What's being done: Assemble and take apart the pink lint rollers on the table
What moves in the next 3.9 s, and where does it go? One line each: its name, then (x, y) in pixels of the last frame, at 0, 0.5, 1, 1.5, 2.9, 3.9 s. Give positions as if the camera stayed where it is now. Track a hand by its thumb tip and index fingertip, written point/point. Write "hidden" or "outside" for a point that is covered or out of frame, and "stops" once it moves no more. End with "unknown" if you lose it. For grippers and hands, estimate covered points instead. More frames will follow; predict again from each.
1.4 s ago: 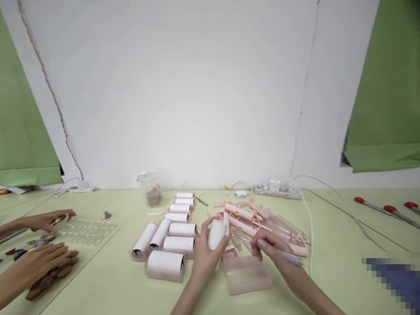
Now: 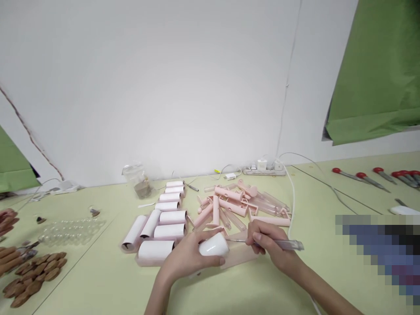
white lint roll: (213, 247) (214, 249) (213, 251) (212, 243) (233, 219) (245, 234)
slim metal tool: (269, 243) (267, 244) (262, 246) (267, 237) (293, 207) (253, 210)
left hand: (225, 262)/(226, 232) (225, 264)/(225, 233) (222, 270)/(222, 232) (222, 260)/(219, 224) (241, 230)/(235, 210) (257, 244)/(246, 218)
right hand: (252, 232)/(251, 246) (251, 233)/(251, 248) (246, 235)/(247, 250) (244, 224)/(239, 227) (294, 191)/(285, 207) (253, 200)/(255, 202)

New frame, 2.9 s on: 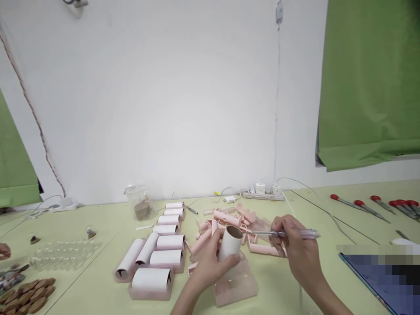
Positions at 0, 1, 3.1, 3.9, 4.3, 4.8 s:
white lint roll: (230, 245) (241, 262) (234, 289) (198, 231) (190, 217) (190, 217)
slim metal tool: (283, 234) (246, 236) (342, 288) (278, 262) (267, 281) (270, 264)
pink roller frame: (196, 267) (196, 267) (196, 267) (196, 267) (219, 258) (208, 267)
left hand: (238, 257)/(232, 235) (254, 274)/(243, 245) (230, 305)/(236, 265) (201, 213)/(195, 204) (217, 263)/(221, 254) (222, 281)/(230, 271)
right hand: (283, 218)/(277, 234) (246, 226)/(248, 227) (258, 306)/(258, 307) (264, 248)/(271, 263) (250, 271)/(260, 289) (259, 253)/(265, 270)

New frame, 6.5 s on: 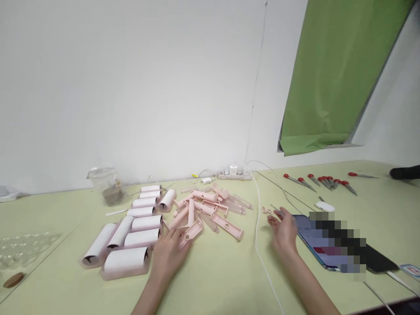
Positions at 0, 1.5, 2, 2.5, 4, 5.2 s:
white lint roll: (126, 260) (126, 260) (126, 268) (125, 278) (222, 231) (210, 256)
slim metal tool: (277, 213) (247, 198) (280, 194) hidden (278, 204) (278, 204)
translucent pink roller cover: (125, 272) (125, 272) (129, 279) (133, 288) (199, 255) (199, 255)
round pink end cap: hidden hidden hidden hidden (190, 224) (196, 234)
left hand: (188, 238)/(187, 234) (143, 263)/(107, 251) unknown
right hand: (280, 209)/(281, 210) (238, 201)/(241, 201) (276, 194)/(276, 194) unknown

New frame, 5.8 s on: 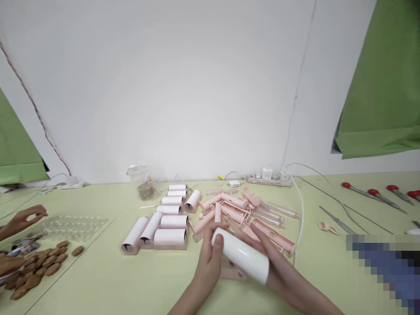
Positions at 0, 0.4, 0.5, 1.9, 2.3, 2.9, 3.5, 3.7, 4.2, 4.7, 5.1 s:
white lint roll: (241, 255) (228, 234) (228, 234) (202, 225) (198, 225) (210, 229) (223, 233) (215, 229) (233, 229) (223, 236) (218, 239)
pink roller frame: (218, 213) (218, 213) (218, 213) (218, 213) (218, 213) (228, 231) (235, 240) (227, 234) (242, 242) (232, 247) (229, 252)
left hand: (222, 235)/(228, 230) (218, 236)/(215, 224) (220, 238)/(216, 225) (201, 214)/(202, 205) (198, 213)/(201, 209) unknown
right hand: (249, 227)/(232, 240) (254, 221)/(244, 211) (255, 220)/(246, 211) (213, 206)/(218, 202) (213, 210)/(220, 216) (222, 219)/(235, 228) (229, 213)/(225, 206) (231, 215)/(225, 214) (253, 241)/(243, 233) (244, 242)/(238, 242) (241, 240)/(236, 240)

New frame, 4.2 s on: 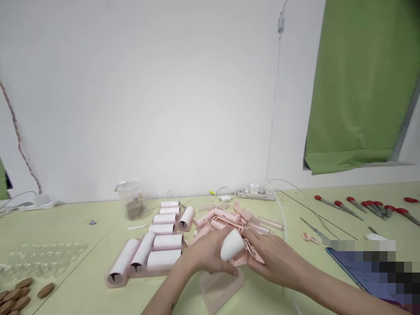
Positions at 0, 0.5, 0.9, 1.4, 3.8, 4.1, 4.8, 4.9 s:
white lint roll: (232, 245) (223, 253) (219, 256) (224, 269) (233, 266) (222, 293) (223, 291) (224, 295)
pink roller frame: (241, 257) (233, 264) (230, 268) (236, 285) (230, 249) (221, 279) (224, 276) (225, 283)
translucent pink roller cover: (221, 289) (221, 289) (221, 289) (221, 289) (221, 289) (221, 289) (238, 307) (237, 312)
left hand: (240, 277)/(239, 238) (231, 292)/(230, 242) (229, 299)/(229, 238) (235, 314)/(230, 261) unknown
right hand: (251, 256)/(241, 248) (243, 257)/(238, 257) (240, 255)/(236, 256) (243, 264)/(238, 268) (230, 255)/(217, 236) (218, 292)/(207, 275) (218, 287)/(206, 266) (217, 292)/(207, 272)

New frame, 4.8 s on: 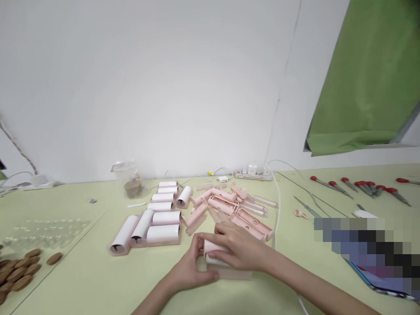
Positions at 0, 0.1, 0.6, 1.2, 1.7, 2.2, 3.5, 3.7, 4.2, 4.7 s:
white lint roll: (217, 260) (217, 263) (222, 258) (223, 258) (224, 262) (224, 262) (217, 265) (215, 255) (220, 272) (214, 268)
pink roller frame: (218, 248) (219, 253) (220, 246) (221, 246) (223, 250) (223, 250) (224, 263) (226, 264) (216, 260) (214, 258)
translucent pink roller cover: (230, 271) (229, 275) (229, 259) (226, 261) (223, 268) (223, 268) hidden hidden (225, 281) hidden
translucent pink handle: (264, 200) (264, 200) (264, 200) (263, 198) (262, 197) (225, 234) (228, 236) (224, 239) (215, 243) (212, 242)
left hand: (215, 279)/(210, 239) (214, 278)/(210, 239) (212, 256)/(209, 240) (214, 265)/(206, 238) (211, 272)/(211, 247) (214, 273)/(211, 247) (226, 284)/(216, 268) (242, 288)/(221, 267) (201, 289)/(201, 253) (217, 249)/(204, 206)
right hand: (212, 257)/(201, 240) (211, 261)/(202, 245) (271, 284)/(251, 273) (241, 188)/(233, 184) (258, 191)/(257, 189) (230, 234)/(225, 215) (223, 240)/(221, 228) (222, 243)/(220, 235) (236, 234)/(233, 213) (232, 197)/(232, 203)

